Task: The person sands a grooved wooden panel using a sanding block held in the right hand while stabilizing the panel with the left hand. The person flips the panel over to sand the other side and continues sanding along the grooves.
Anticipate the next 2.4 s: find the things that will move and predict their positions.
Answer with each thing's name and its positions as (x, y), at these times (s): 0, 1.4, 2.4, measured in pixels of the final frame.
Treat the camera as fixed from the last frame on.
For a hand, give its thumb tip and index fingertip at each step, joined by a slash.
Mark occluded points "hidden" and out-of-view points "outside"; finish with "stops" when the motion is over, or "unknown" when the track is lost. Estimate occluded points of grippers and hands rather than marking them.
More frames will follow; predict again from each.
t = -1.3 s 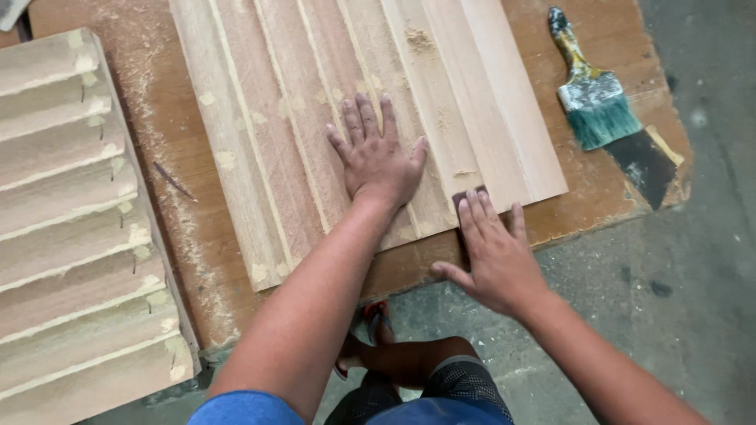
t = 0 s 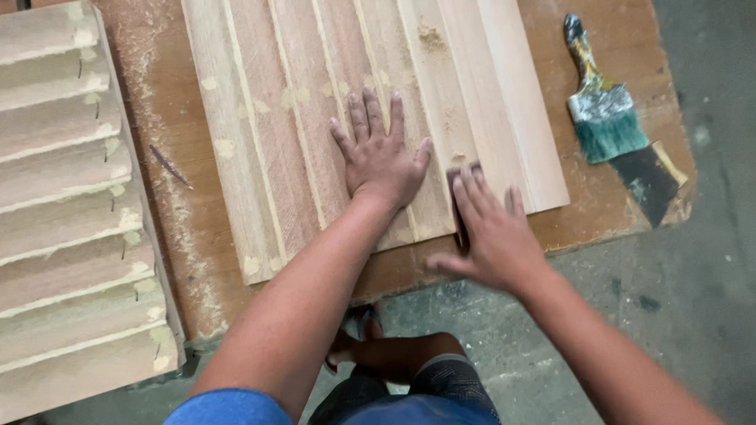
dark sanding block: (468, 205) (479, 221) (480, 239)
right hand: (430, 274)/(455, 189) (432, 286)/(464, 189) (439, 305)/(465, 207)

